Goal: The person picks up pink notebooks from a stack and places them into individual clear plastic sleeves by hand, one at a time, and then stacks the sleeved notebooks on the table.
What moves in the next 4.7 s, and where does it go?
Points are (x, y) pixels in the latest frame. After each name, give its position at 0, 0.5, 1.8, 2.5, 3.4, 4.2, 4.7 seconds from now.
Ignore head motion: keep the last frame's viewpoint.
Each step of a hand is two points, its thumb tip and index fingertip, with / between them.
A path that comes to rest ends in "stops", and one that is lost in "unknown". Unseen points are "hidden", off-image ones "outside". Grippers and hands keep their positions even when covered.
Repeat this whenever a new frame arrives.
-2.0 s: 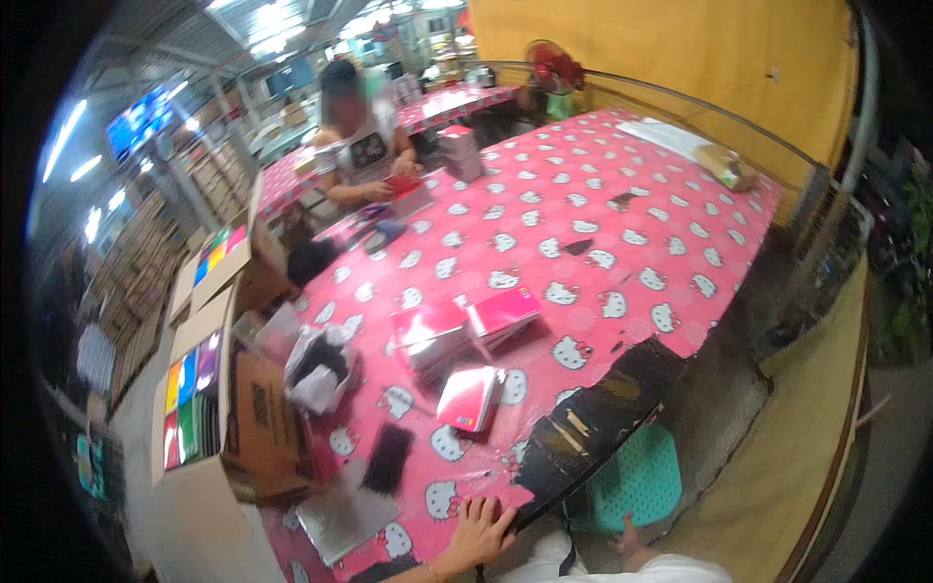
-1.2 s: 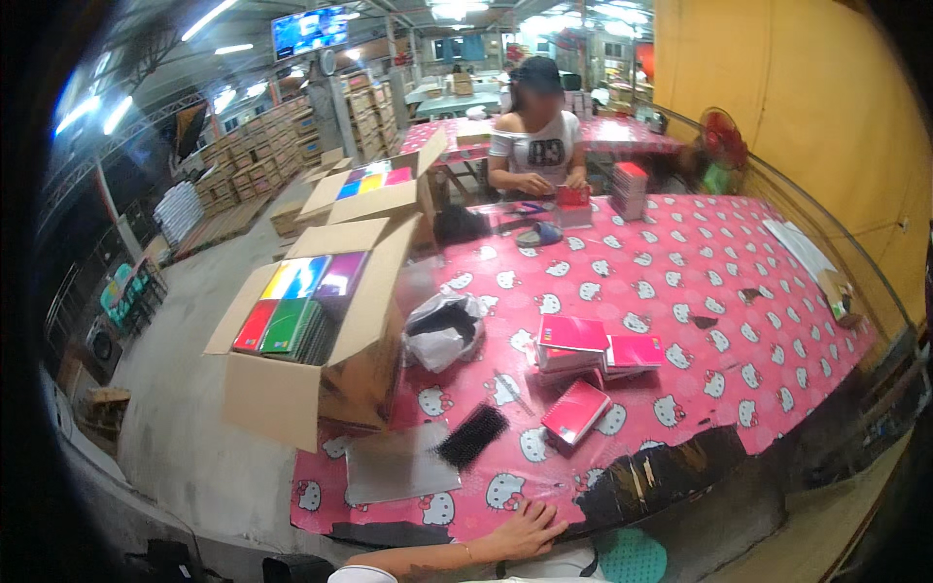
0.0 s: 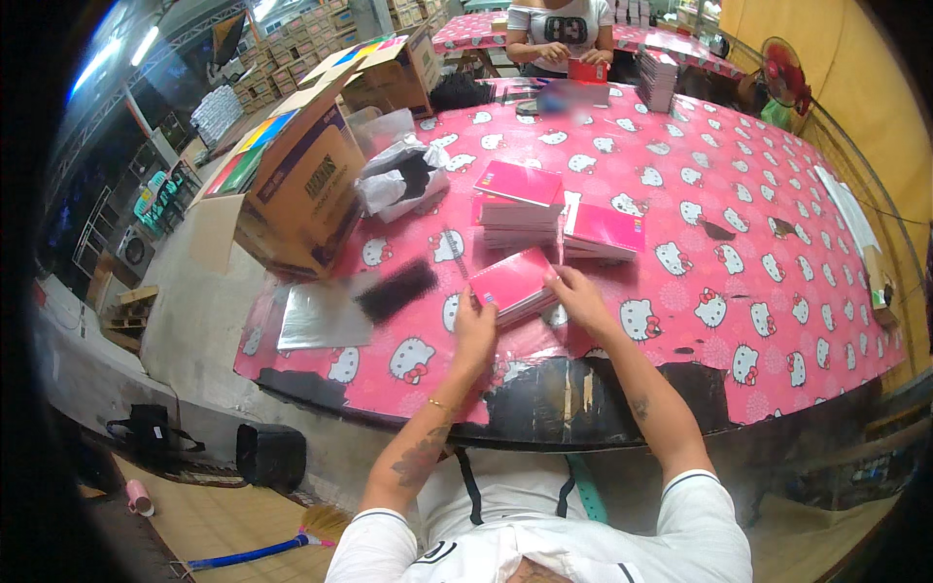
stack of pink notebooks: (515, 289) (497, 301) (517, 295) (500, 293) (504, 293) (510, 293) (518, 294)
pink notebook: (512, 280) (492, 292) (506, 281) (483, 278) (487, 278) (493, 281) (506, 278)
left hand: (493, 299)/(477, 282) (470, 299)/(474, 295) (481, 287)/(486, 284) (468, 285)/(467, 286) (473, 286)/(469, 282) (481, 291)/(476, 284) (487, 281)/(481, 280)
right hand: (545, 279)/(553, 268) (528, 339)/(538, 293) (562, 325)/(567, 300) (544, 337)/(548, 295) (549, 336)/(551, 296) (578, 325)/(569, 296) (573, 311)/(579, 275)

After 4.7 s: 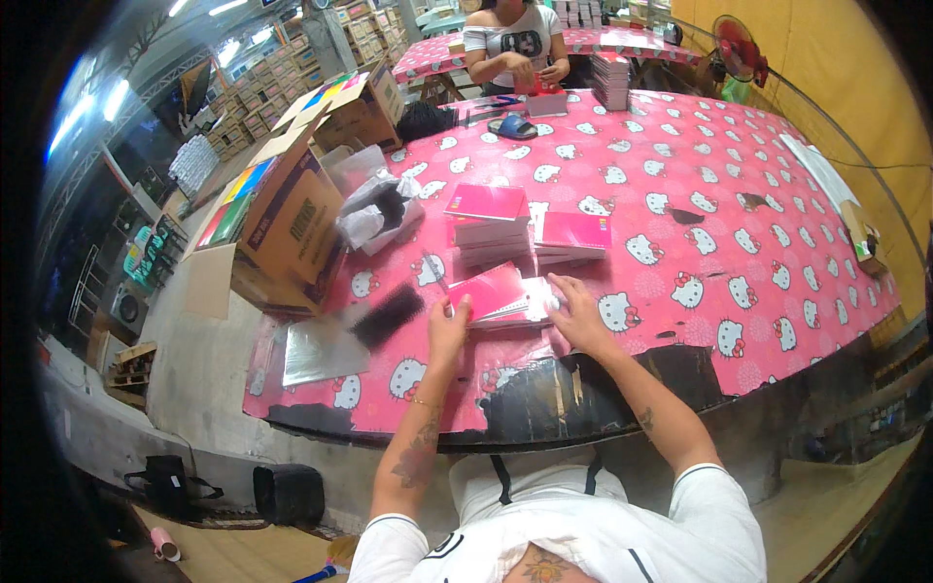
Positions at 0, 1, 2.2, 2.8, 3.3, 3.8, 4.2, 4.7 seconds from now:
pink notebook: (485, 290) (515, 355) (530, 387) (526, 388) (526, 388) (520, 384) stops
bundle of black spiral coils: (386, 315) (386, 315) (386, 315) (386, 315) (386, 315) (386, 315) (386, 315) (385, 296)
left hand: (468, 295)/(463, 295) (501, 360)/(491, 336) (391, 310)/(386, 283) (389, 307)/(388, 288) (388, 325)/(382, 314) (495, 399)/(496, 370) (430, 356)/(420, 344) (408, 317)/(373, 274)
right hand: (552, 311)/(553, 276) (535, 356)/(536, 332) (541, 397)/(544, 383) (534, 394)/(533, 382) (534, 395)/(532, 382) (525, 393)/(518, 377) stops

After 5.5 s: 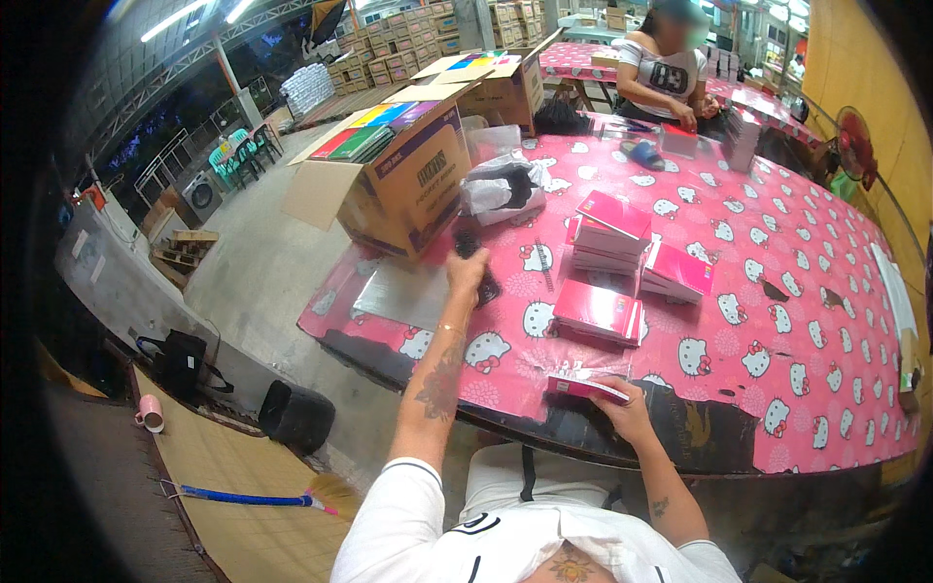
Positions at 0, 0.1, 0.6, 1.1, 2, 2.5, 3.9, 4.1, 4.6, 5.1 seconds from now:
pink notebook: (588, 389) (584, 389) (586, 389) (587, 388) (592, 386) (616, 394) (597, 377) (587, 380) stops
left hand: (487, 256)/(475, 250) (474, 256)/(467, 257) (493, 285)/(493, 267) (504, 280)/(506, 268) (526, 329)/(533, 319) (530, 362)/(522, 343) (574, 377)/(581, 363) (569, 382)/(579, 360) (523, 355)/(523, 341) (537, 367)/(542, 354)
right hand: (591, 397)/(590, 384) (591, 397)/(590, 384) (591, 399)/(589, 385) (591, 397)/(589, 378) (598, 396)/(595, 375) (621, 404)/(621, 385) (606, 389)/(629, 346) (598, 389)/(599, 373) stops

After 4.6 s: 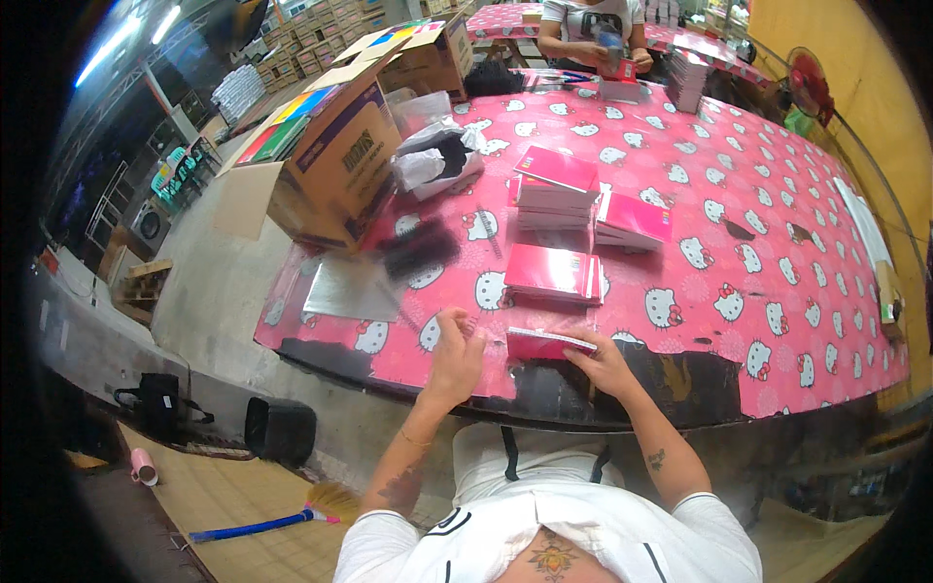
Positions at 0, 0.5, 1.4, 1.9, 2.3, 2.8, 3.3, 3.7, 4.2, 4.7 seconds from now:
left hand: (481, 332)/(478, 317) (497, 343)/(500, 328) (502, 350)/(505, 342) (506, 357)/(507, 339) (511, 361)/(508, 349) (514, 362)/(511, 350) (521, 364)/(521, 353) (519, 360)/(520, 345) (520, 355)/(517, 343) (515, 356)/(506, 346)
right hand: (565, 353)/(557, 333) (568, 356)/(558, 336) (568, 363)/(556, 347) (568, 367)/(557, 349) (585, 360)/(577, 338) (608, 306)/(605, 294) (582, 350)/(567, 336) (603, 330)/(591, 304) (585, 319)/(578, 302) (577, 361)/(575, 344)

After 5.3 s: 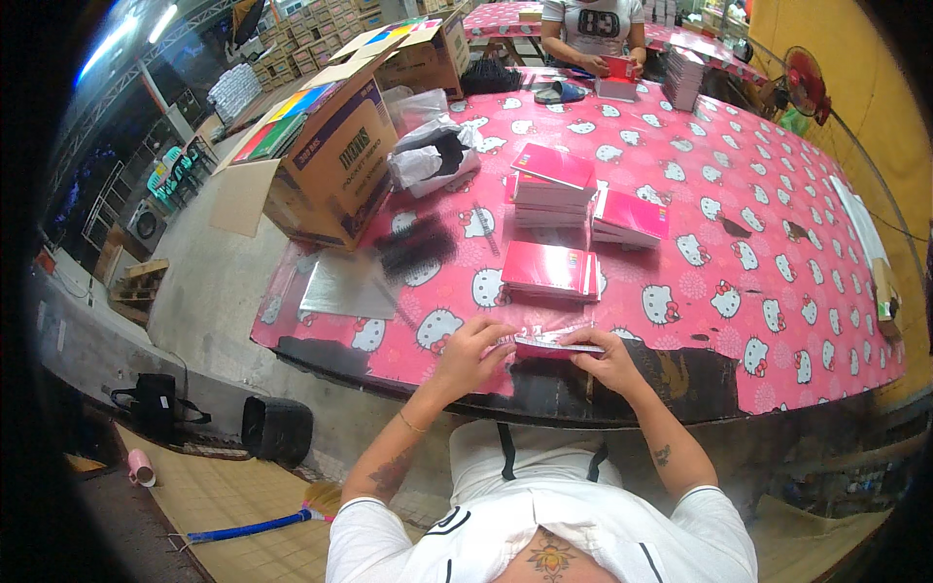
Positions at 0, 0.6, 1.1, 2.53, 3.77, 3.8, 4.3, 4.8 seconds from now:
pink notebook: (557, 348) (553, 349) (552, 346) (542, 359) (527, 360) (527, 362) (563, 369) (559, 375)
black spiral coil: (496, 335) (498, 332) (494, 326) (496, 339) (515, 347) (518, 348) (523, 359) (533, 364)
left hand: (510, 349)/(513, 329) (511, 345)/(514, 327) (501, 329)/(502, 327) (539, 408)/(518, 356) (562, 413)/(548, 362) (560, 408)/(546, 360) (551, 372)/(551, 359) (548, 376)/(553, 361)
right hand: (574, 359)/(565, 342) (563, 360)/(552, 343) (564, 357)/(554, 336) (549, 371)/(539, 348) (546, 380)/(534, 354) (544, 380)/(533, 354) (569, 379)/(562, 358) (562, 366)/(569, 353)

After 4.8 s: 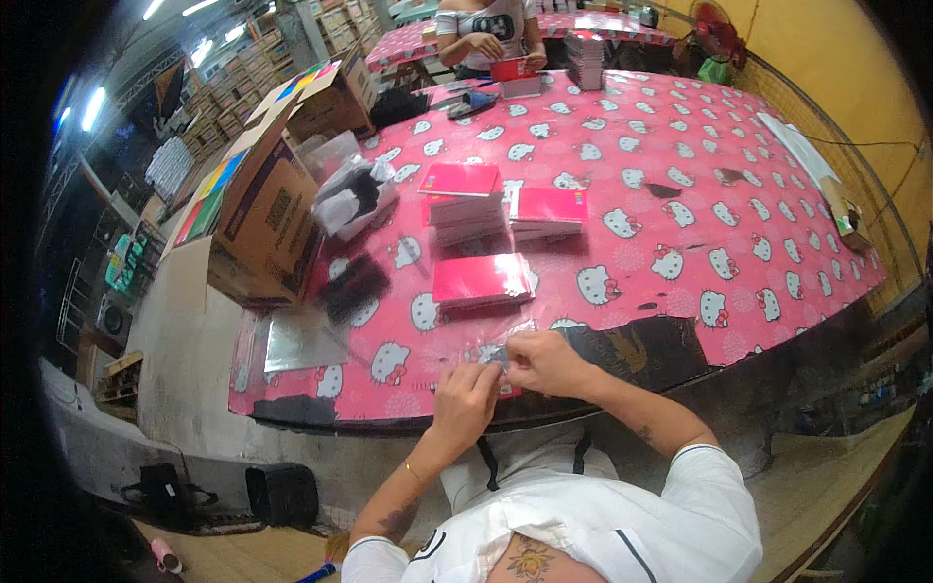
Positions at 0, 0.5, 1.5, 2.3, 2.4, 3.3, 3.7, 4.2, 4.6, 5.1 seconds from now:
pink notebook: (504, 379) (640, 286) (654, 283) stops
pink notebook: (477, 277) (477, 277) (522, 355) (522, 359) (522, 360) (518, 358) (517, 358) (505, 359) (504, 355) (512, 360)
black spiral coil: (478, 375) (620, 295) (638, 292) stops
black spiral coil: (345, 347) (345, 347) (344, 349) (391, 350) (395, 349) (449, 355) (455, 355) (459, 351) (477, 353) (498, 356)
left hand: (499, 382)/(498, 366) (483, 304)/(488, 286) (338, 333)/(317, 330) (384, 344)/(389, 328) (394, 344)/(399, 330) (469, 364)/(469, 344) (479, 364)/(473, 345) (499, 377)/(460, 334) unknown
right hand: (510, 369)/(514, 356) (644, 283)/(651, 253) (532, 363)/(531, 348) (530, 369)/(518, 353) (530, 369)/(518, 354) (526, 366)/(514, 352) (528, 367)/(514, 351) (512, 365)/(501, 344) (508, 366)/(499, 346) (511, 372)/(500, 358)

